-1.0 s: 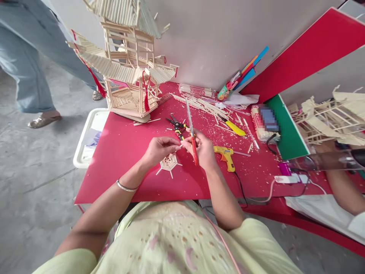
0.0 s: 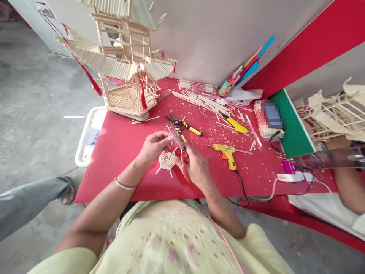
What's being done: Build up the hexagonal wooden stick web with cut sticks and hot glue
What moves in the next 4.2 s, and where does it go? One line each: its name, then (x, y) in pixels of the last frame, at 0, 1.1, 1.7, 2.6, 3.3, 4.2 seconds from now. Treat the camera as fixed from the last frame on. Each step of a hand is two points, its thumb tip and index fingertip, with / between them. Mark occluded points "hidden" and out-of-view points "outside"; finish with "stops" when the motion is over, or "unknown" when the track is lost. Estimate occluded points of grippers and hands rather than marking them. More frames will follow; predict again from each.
scissors with red and yellow handles: (182, 148) (179, 149) (199, 122) stops
short wooden stick piece: (172, 137) (171, 139) (170, 135) (168, 151) stops
left hand: (174, 138)/(172, 139) (175, 139)/(172, 139) (172, 136)/(169, 139) (169, 152)/(167, 150) (167, 152)/(167, 152) (167, 153)/(169, 153)
right hand: (176, 157)/(181, 144) (174, 153)/(178, 147) (194, 124)/(202, 119) (181, 165)/(178, 164) stops

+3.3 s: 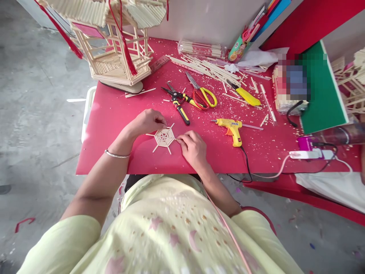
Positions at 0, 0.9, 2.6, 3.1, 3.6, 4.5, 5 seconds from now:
scissors with red and yellow handles: (200, 91) (200, 91) (200, 88) (176, 91) (186, 98) (169, 111) (175, 114)
short wooden stick piece: (165, 126) (165, 126) (154, 98) (160, 98) (158, 97) (157, 100) (167, 100)
left hand: (164, 127)/(165, 127) (164, 128)/(166, 128) (152, 97)/(149, 98) (156, 101)/(155, 103) (157, 100)/(159, 98) (160, 98)/(160, 98) (167, 101)/(167, 99)
right hand: (179, 140)/(177, 139) (179, 140)/(177, 140) (200, 97)/(206, 83) (162, 99)/(173, 83) (172, 112)/(186, 90) (160, 121)/(172, 103) (165, 117)/(173, 110)

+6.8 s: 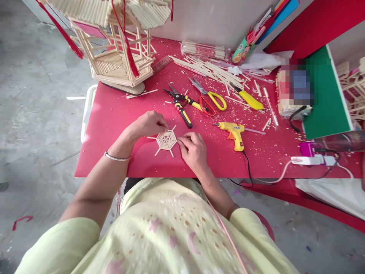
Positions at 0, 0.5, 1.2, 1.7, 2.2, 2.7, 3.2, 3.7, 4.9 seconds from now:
scissors with red and yellow handles: (206, 96) (206, 96) (206, 96) (204, 95) (212, 89) (176, 117) (174, 118) (172, 118) (171, 120)
short wooden stick piece: (167, 129) (167, 128) (170, 121) (163, 103) (158, 100) (159, 101) (159, 104) stops
left hand: (164, 130)/(167, 131) (164, 128)/(168, 129) (170, 122)/(167, 123) (167, 105)/(162, 110) (161, 100)/(158, 107) (163, 103)/(160, 103) (166, 104)/(163, 103) (164, 105)/(162, 106) (165, 107)/(163, 106)
right hand: (181, 141)/(177, 139) (181, 141)/(177, 139) (180, 142)/(177, 139) (207, 103)/(211, 90) (207, 96)/(217, 82) (168, 127)/(179, 109) (166, 125)/(176, 109) (162, 126)/(173, 110) (162, 123)/(172, 114)

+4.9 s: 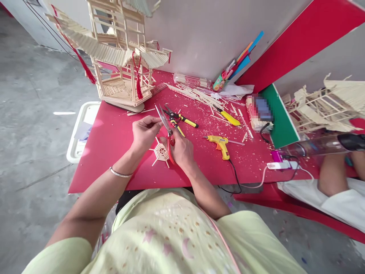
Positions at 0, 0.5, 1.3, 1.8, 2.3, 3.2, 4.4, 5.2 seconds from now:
scissors with red and yellow handles: (169, 133) (186, 118) (194, 113) (194, 113) (194, 113) (194, 113) (171, 129) (172, 130)
short wooden stick piece: (161, 122) (163, 120) (165, 142) (165, 142) (165, 141) (164, 127) (160, 122) (158, 123)
left hand: (165, 123)/(163, 122) (164, 123)/(162, 122) (164, 142)/(165, 143) (165, 141)/(165, 143) (162, 140)/(165, 142) (168, 127)/(162, 130) (158, 120)/(154, 120) (165, 124)/(165, 122)
right hand: (162, 136)/(169, 129) (179, 117)/(185, 121) (178, 151)/(174, 147) (177, 152)/(173, 148) (177, 151)/(173, 148) (189, 130)/(186, 126) (164, 139)/(172, 125) (165, 140)/(174, 124)

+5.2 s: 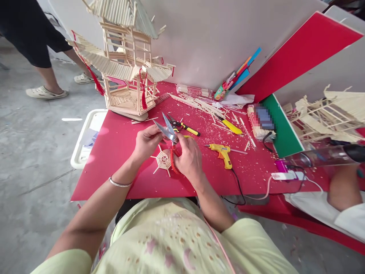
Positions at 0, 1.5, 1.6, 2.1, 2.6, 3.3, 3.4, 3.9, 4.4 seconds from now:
scissors with red and yellow handles: (174, 139) (197, 121) stops
short wooden stick piece: (161, 133) (166, 139) (167, 141) (168, 150) (168, 151) (167, 150) (168, 150) (167, 151) (166, 153)
left hand: (168, 134)/(168, 132) (167, 140)/(166, 139) (166, 141)/(166, 141) (166, 149)/(167, 150) (167, 150)/(168, 152) (165, 149)/(166, 151) (165, 149)/(166, 151) (162, 150)/(166, 153) (163, 153)/(165, 155)
right hand: (167, 149)/(176, 134) (194, 123)/(199, 119) (194, 123)/(198, 118) (180, 154)/(176, 151) (177, 160)/(174, 158) stops

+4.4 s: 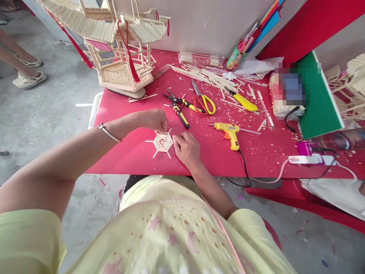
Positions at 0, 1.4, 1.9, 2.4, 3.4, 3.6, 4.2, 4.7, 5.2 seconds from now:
scissors with red and yellow handles: (201, 98) (201, 98) (201, 98) (201, 98) (199, 97) (201, 94) (163, 114) (164, 115) (173, 112)
short wooden stick piece: (164, 132) (160, 138) (159, 138) (160, 138) (152, 105) (146, 102) stops
left hand: (161, 132)/(164, 134) (157, 138)/(162, 140) (157, 138)/(161, 141) (157, 138)/(160, 141) (151, 103)/(149, 106) (146, 101)/(144, 103) (149, 104)/(144, 106) (150, 102)/(147, 106) (150, 103)/(149, 102)
right hand: (176, 140)/(172, 138) (178, 146)/(166, 140) (178, 146)/(166, 140) (178, 146)/(166, 139) (200, 103)/(205, 97) (201, 100)/(207, 94) (160, 125)/(166, 105) (162, 126)/(168, 106) (164, 123)/(175, 105)

